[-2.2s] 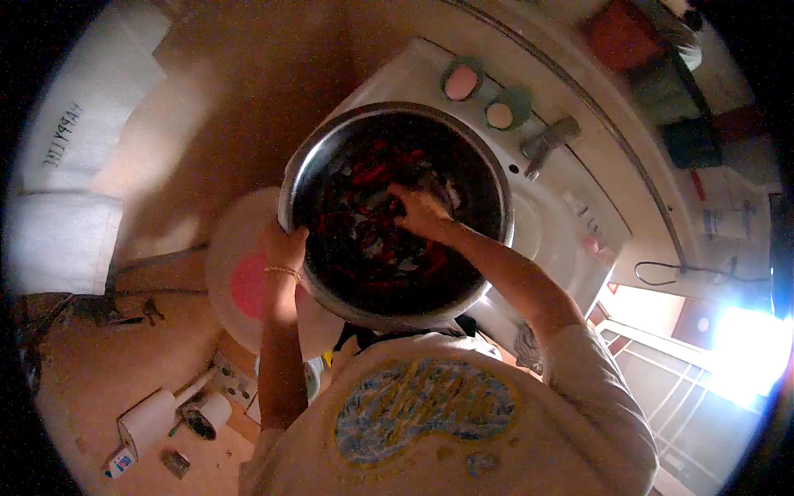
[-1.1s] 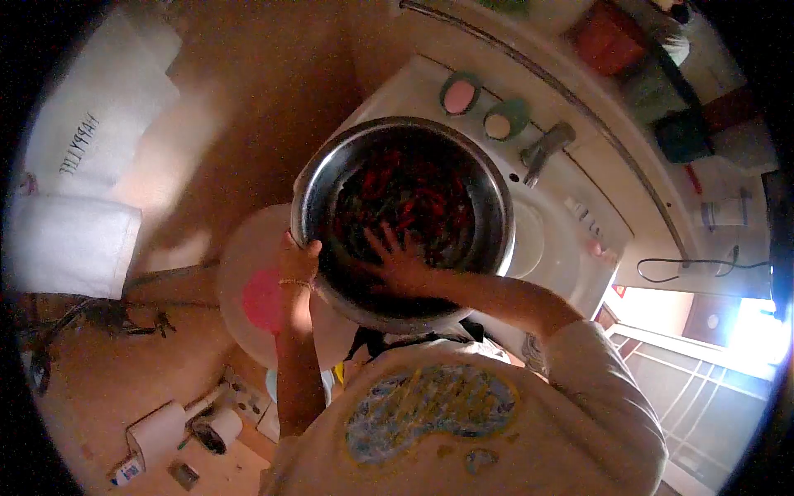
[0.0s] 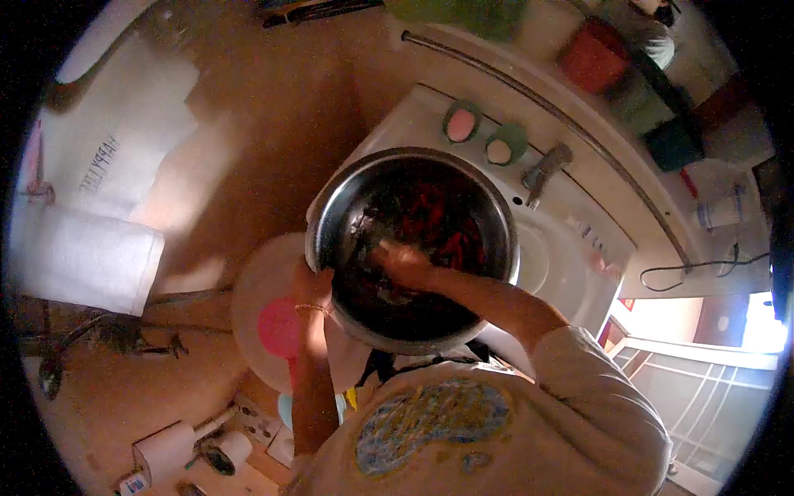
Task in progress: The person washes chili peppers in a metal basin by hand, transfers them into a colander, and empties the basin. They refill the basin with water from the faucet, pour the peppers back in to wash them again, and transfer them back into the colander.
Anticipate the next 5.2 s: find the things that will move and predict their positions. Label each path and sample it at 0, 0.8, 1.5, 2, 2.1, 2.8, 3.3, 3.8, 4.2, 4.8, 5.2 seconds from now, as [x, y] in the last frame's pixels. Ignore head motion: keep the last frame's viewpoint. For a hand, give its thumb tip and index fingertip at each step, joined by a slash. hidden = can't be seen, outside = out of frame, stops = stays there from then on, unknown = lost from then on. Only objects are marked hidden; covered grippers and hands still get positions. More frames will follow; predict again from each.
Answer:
red and green chili peppers: [428, 233] [399, 254] [405, 256] [400, 266] [400, 266] [399, 266] [404, 259] [415, 251] [395, 256] [403, 244] [408, 236]
left hand: [327, 270]/[313, 257] [320, 273]/[305, 263] [324, 274]/[312, 261] [325, 273]/[313, 262] [327, 271]/[316, 258] [320, 273]/[304, 263] [325, 273]/[295, 263] [325, 273]/[314, 260] [318, 276]/[300, 265] [325, 269]/[300, 260] [325, 271]/[312, 259]
right hand: [385, 270]/[372, 255] [397, 278]/[381, 243] [388, 255]/[378, 237] [405, 231]/[416, 201] [390, 263]/[395, 228] [382, 232]/[390, 222] [356, 238]/[363, 206] [400, 276]/[408, 231] [392, 272]/[381, 230] [409, 297]/[388, 265] [386, 274]/[375, 246]

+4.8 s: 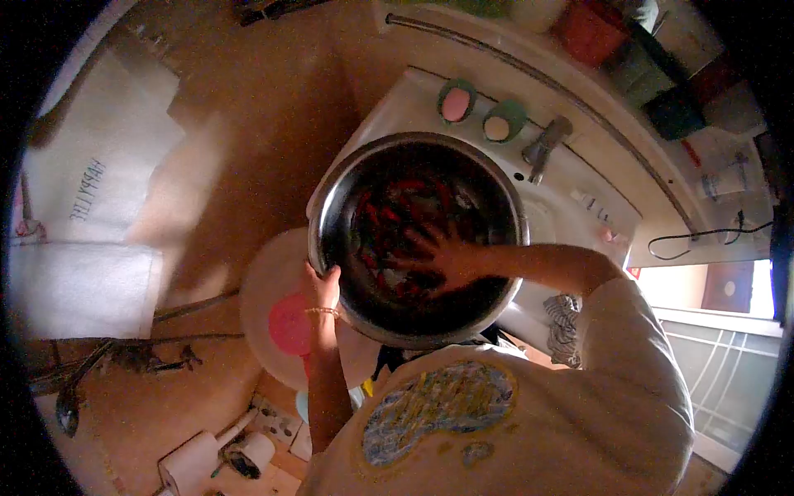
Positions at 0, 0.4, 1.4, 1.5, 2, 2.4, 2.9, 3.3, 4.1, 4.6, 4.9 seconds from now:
red and green chili peppers: [412, 233] [415, 223] [415, 234] [415, 234] [417, 234] [420, 243] [417, 237] [417, 239] [429, 239] [392, 255] [391, 246]
right hand: [424, 287]/[399, 256] [397, 264]/[383, 237] [393, 302]/[371, 267] unknown

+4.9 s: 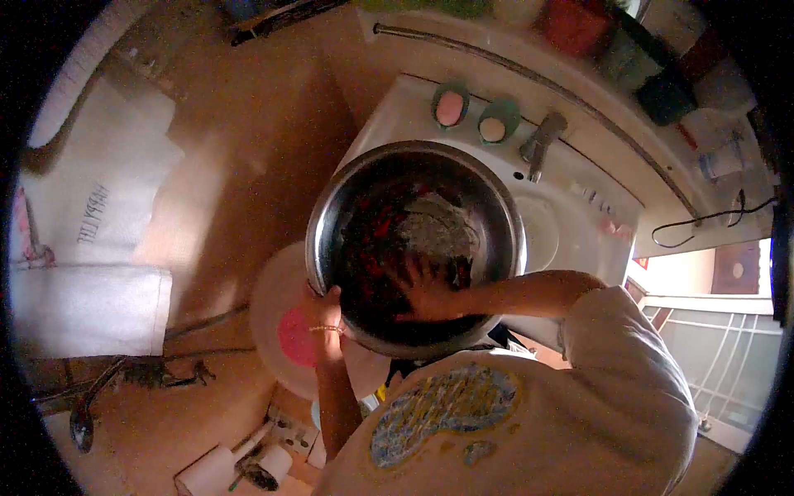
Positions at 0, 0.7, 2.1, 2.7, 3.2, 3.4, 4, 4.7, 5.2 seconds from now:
red and green chili peppers: [391, 254] [413, 251] [412, 276] [390, 258] [417, 257] [409, 246] [411, 245] [433, 263] [413, 258]
right hand: [401, 300]/[395, 262] [395, 270]/[389, 232] [419, 273]/[394, 247] [392, 264]/[389, 216] [405, 307]/[379, 274] [400, 274]/[376, 235] [400, 287]/[385, 257] [414, 293]/[398, 269] [404, 292]/[381, 249]

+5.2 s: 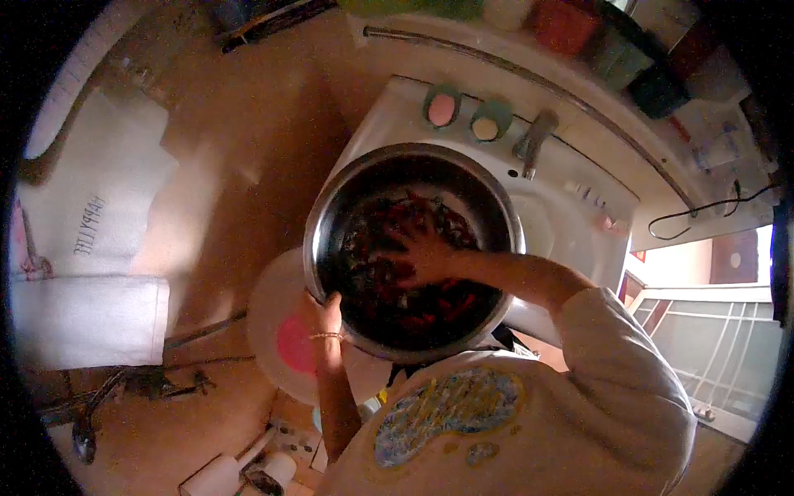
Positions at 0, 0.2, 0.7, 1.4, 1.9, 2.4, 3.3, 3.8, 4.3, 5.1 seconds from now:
red and green chili peppers: [412, 260] [416, 248] [414, 250] [401, 258] [390, 246] [391, 245] [403, 259] [423, 249] [402, 244] [408, 271]
right hand: [404, 294]/[379, 252] [405, 312]/[384, 271] [431, 315]/[397, 285] [411, 268]/[382, 244] [416, 269]/[388, 252] [413, 261]/[391, 231] [390, 227]/[392, 192] [428, 272]/[425, 222] [382, 285]/[368, 245] [397, 240]/[396, 195]

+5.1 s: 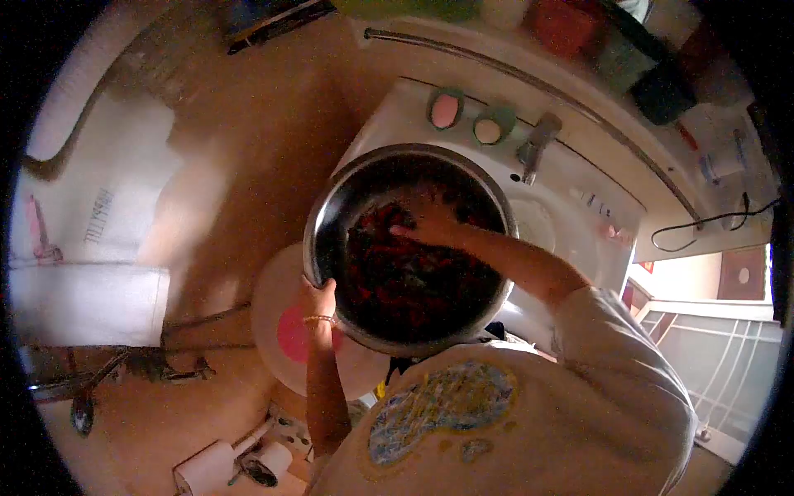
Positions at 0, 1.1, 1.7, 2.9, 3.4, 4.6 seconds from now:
red and green chili peppers: [409, 267] [417, 242] [419, 256] [410, 275] [390, 274] [554, 204]
left hand: [329, 277]/[306, 272] [333, 279]/[306, 270] [323, 285]/[295, 281] [332, 286]/[302, 283] [332, 290]/[317, 287] [336, 290]/[306, 289]
right hand: [399, 235]/[400, 195] [409, 273]/[395, 242] [523, 250]/[523, 221] [435, 279]/[419, 235] [428, 335]/[399, 300] [548, 232]/[551, 191]

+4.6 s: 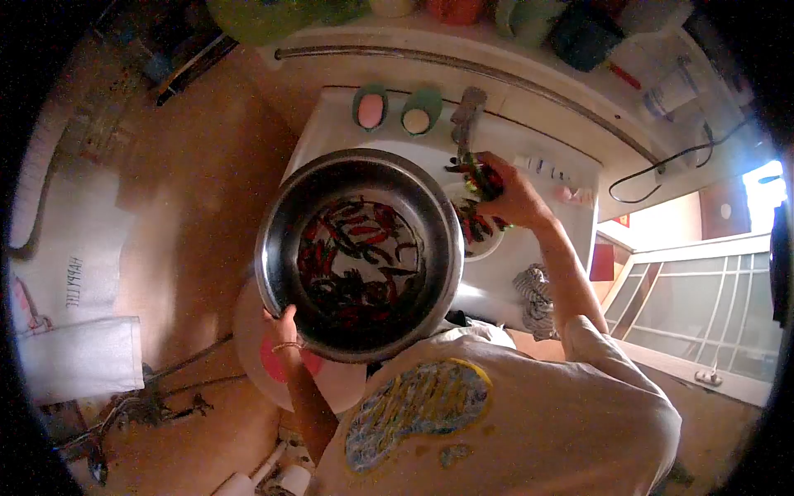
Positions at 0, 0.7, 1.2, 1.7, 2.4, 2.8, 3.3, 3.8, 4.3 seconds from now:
red and green chili peppers: [478, 177] [465, 223] [355, 264] [374, 268] [374, 314] [385, 250] [468, 210] [353, 240] [347, 248]
right hand: [474, 209]/[470, 165] [460, 230]/[454, 200] [328, 225]/[331, 199] [330, 331]/[316, 301] [358, 337]/[347, 316] [387, 270]/[367, 240] [463, 215]/[463, 194] [384, 243]/[371, 219] [338, 272]/[317, 266]

